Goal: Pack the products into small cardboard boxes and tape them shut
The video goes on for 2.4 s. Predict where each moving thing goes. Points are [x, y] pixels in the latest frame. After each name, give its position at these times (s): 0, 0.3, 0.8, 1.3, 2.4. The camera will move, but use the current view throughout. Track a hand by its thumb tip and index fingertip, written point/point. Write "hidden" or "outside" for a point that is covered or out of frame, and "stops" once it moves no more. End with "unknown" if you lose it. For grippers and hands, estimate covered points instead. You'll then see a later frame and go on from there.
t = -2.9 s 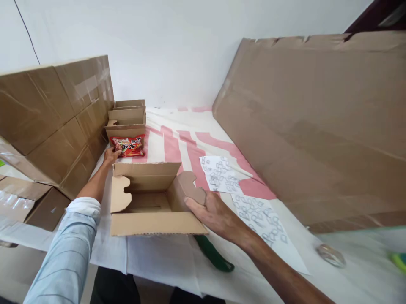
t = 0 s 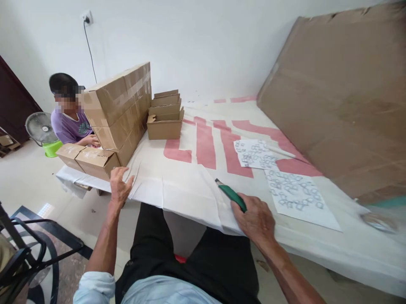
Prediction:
taped small cardboard box: [98, 162] [98, 162] [102, 164] [107, 165] [183, 181]
left hand: [131, 176]/[130, 169] [109, 168]/[100, 156] [107, 164]/[102, 157] [98, 162]/[88, 159] [161, 200]/[149, 168]

